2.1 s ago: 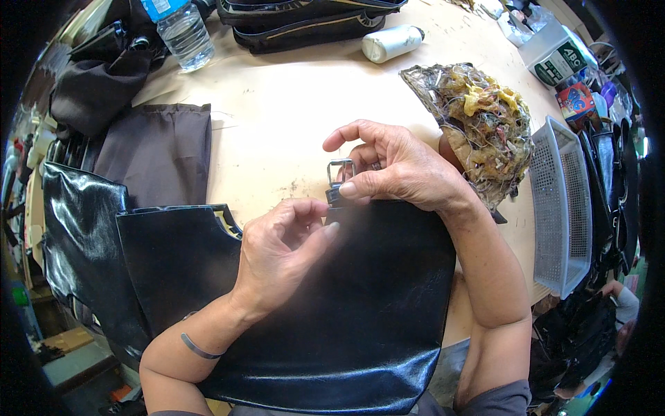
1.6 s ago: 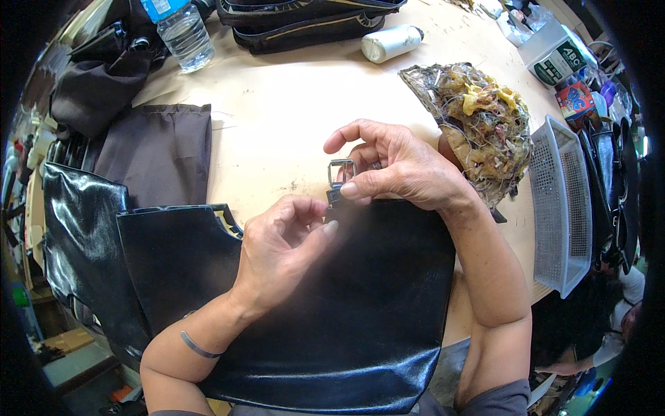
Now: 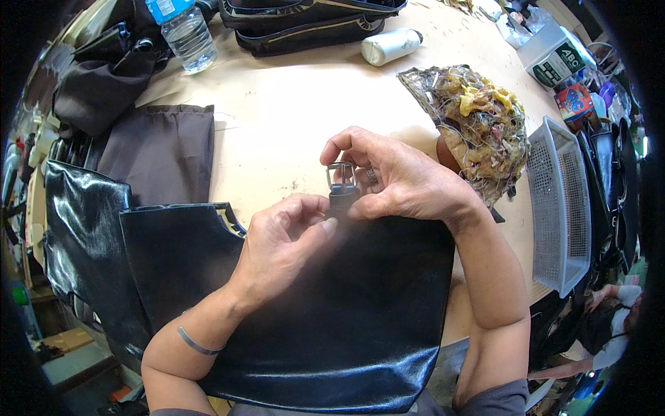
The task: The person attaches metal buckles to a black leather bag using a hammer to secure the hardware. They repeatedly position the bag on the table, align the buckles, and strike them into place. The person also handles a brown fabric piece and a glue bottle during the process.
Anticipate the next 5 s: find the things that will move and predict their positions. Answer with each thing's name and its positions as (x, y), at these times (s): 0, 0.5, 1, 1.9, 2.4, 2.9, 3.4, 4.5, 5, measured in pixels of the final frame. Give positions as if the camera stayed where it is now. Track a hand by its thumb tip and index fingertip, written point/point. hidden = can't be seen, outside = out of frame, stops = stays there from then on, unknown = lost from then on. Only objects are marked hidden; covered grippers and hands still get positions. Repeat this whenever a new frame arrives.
black leather bag: (317, 307) (291, 311) (313, 300) (312, 309) stops
metal buckle with leather tab: (342, 183) (374, 323) (325, 198) (348, 188) stops
metal buckle with leather tab: hidden hidden (480, 212) (460, 260) (377, 292) (345, 299) (334, 282) (361, 266) (365, 271)
left hand: (331, 223)/(331, 211) (336, 318)/(340, 320) (312, 239)/(312, 221) (361, 279)/(359, 260) (363, 310)/(364, 280) (327, 300)/(323, 285) (302, 284)/(304, 268) (345, 290)/(350, 256) (348, 290)/(351, 262)
right hand: (354, 209)/(329, 165) (398, 258)/(365, 192) (490, 202)/(485, 195) (462, 273)/(476, 255) (414, 285)/(404, 276) (370, 299)/(364, 283) (338, 309)/(359, 279) (359, 294)/(363, 244) (370, 282)/(372, 252)

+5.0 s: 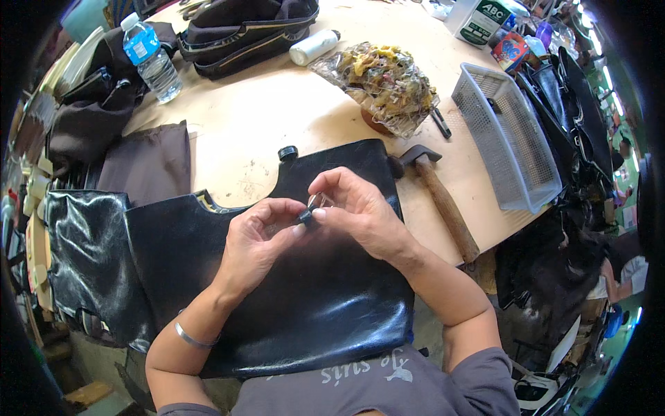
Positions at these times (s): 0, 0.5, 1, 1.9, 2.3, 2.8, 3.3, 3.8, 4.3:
black leather bag: (291, 276) (274, 279) (250, 278) (227, 267) stops
metal buckle with leather tab: (311, 210) (296, 150) (186, 174) (187, 176) (184, 176) (183, 176) (187, 175) (181, 183) (179, 185)
left hand: (302, 231)/(301, 210) (192, 213)/(178, 179) (185, 215)/(181, 208) (179, 191)/(183, 186) (182, 193)/(186, 189) (180, 194)/(183, 185) (186, 217)/(179, 213) stops
right hand: (314, 214)/(311, 192) (280, 170)/(281, 142) (182, 169)/(175, 166) (181, 167)/(176, 166) (179, 168)/(174, 167) (177, 169)/(172, 162) (182, 166)/(181, 159) (178, 183)/(175, 177) (176, 185)/(172, 180)

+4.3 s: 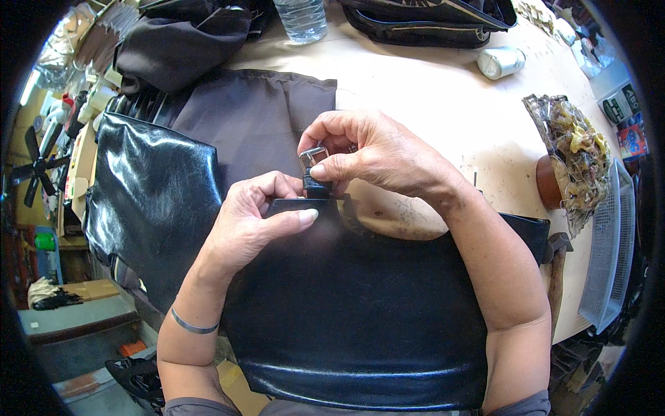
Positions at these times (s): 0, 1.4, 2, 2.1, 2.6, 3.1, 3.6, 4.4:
black leather bag: (359, 307) (356, 307) (357, 308) (358, 309) (383, 324) (378, 332) (377, 341) (367, 369)
metal buckle with leather tab: (477, 194) (477, 194) (477, 194) (477, 194) (477, 194) (473, 192) (500, 197) hidden
metal buckle with leather tab: (316, 172) (316, 174) (317, 171) (320, 172) (320, 173) (324, 172) (310, 170) (322, 189)
left hand: (313, 219)/(296, 209) (311, 211)/(298, 207) (311, 211)/(300, 205) (311, 211)/(300, 205) (318, 211)/(315, 163) (318, 213)/(320, 182) (311, 210)/(308, 178) (322, 224)/(324, 191)
right hand: (313, 172)/(305, 158) (314, 160)/(314, 162) (315, 175)/(314, 164) (320, 195)/(313, 162) (379, 160)/(364, 115) (473, 205)/(474, 164) (493, 220)/(486, 175) (391, 237)/(394, 208)

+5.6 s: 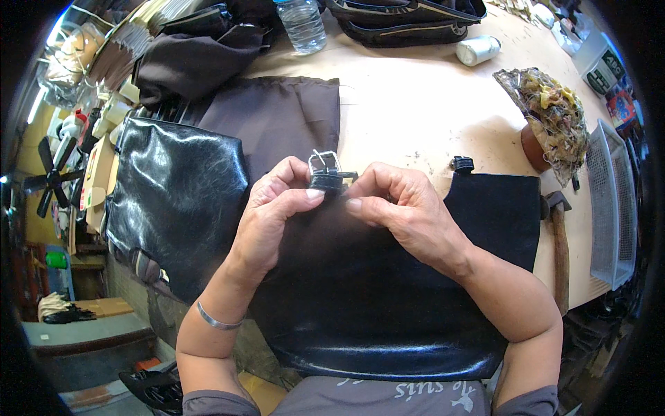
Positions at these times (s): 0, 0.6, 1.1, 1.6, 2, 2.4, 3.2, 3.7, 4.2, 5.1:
black leather bag: (379, 286) (379, 286) (380, 286) (381, 286) (391, 288) (405, 288) (416, 299) (409, 300) (421, 122) (421, 196)
metal buckle with leather tab: (462, 164) (462, 164) (462, 164) (462, 164) (460, 165) (460, 163) (527, 198) (548, 206) (598, 207) (502, 277)
metal buckle with leather tab: (325, 174) (322, 175) (324, 175) (323, 173) (323, 174) (315, 173) (265, 178) (228, 176) (351, 353) (395, 329)
left hand: (316, 191)/(320, 180) (312, 194)/(315, 184) (322, 199)/(321, 181) (333, 203)/(321, 181) (335, 205)/(318, 183) (326, 204)/(314, 184) (281, 210)/(261, 184) (238, 205)/(218, 177) (313, 376)/(323, 374) (380, 342)/(395, 320)
right hand: (352, 204)/(352, 206) (350, 205)/(348, 206) (350, 205)/(349, 204) (354, 206)/(350, 190) (470, 147)/(464, 136) (479, 159)/(469, 144) (531, 205)/(524, 165) (539, 194)/(532, 130) (578, 196)/(585, 165) (554, 240)/(565, 222)

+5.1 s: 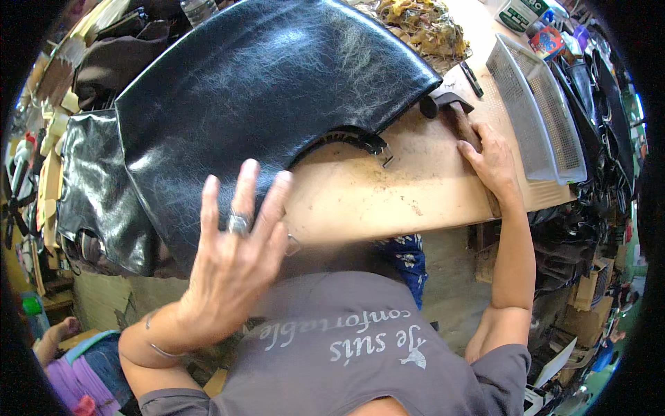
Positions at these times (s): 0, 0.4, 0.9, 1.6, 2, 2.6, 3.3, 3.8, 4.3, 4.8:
black leather bag: (265, 99) (261, 99) (241, 115) (238, 112) (243, 84) (279, 96) (260, 112) (345, 43) (582, 80) (619, 108)
wooden-handled hammer: (468, 135) (449, 152) (433, 142) (440, 174) (485, 166) (491, 179) stops
left hand: (266, 249)/(274, 222) (191, 181)/(214, 137) (197, 180)/(212, 138) (210, 188)/(226, 149) (230, 234)/(244, 215) (150, 263)/(127, 231) (173, 284)/(131, 248) (176, 271)/(159, 238) (266, 211)/(268, 160) (264, 211)/(276, 181)
right hand: (463, 145)/(472, 126) (448, 156)/(448, 119) (424, 161)/(427, 120) (431, 197)/(443, 147) (481, 169)/(489, 135) (408, 122)/(404, 76) (370, 81)/(370, 32) outside unknown

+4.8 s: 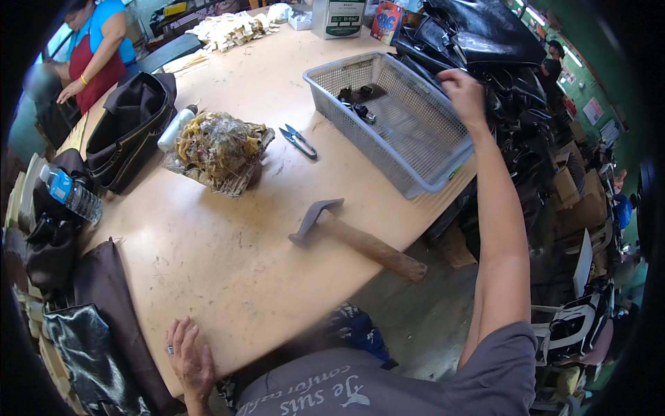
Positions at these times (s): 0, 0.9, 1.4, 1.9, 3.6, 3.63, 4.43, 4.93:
glossy black leather bag: (91, 359) (91, 359) (71, 356) (101, 289) (124, 296) (125, 296) (119, 299) (130, 299)
pair of metal buckles with leather tabs: hidden hidden (419, 89) (385, 90) (163, 331) stops
left hand: (203, 353)/(195, 331) (165, 354)/(149, 341) (78, 383)/(76, 380) (90, 282)/(92, 281) (179, 352)/(165, 344) (178, 349)/(166, 342) (201, 351)/(193, 341) (189, 346)/(174, 331)
right hand: (448, 83)/(443, 73) (373, 98)/(363, 96) (409, 77)/(400, 72) (370, 82)/(350, 63) (196, 323)/(197, 317) (196, 325)/(198, 319) (165, 296)/(169, 293) (149, 255)/(148, 255)

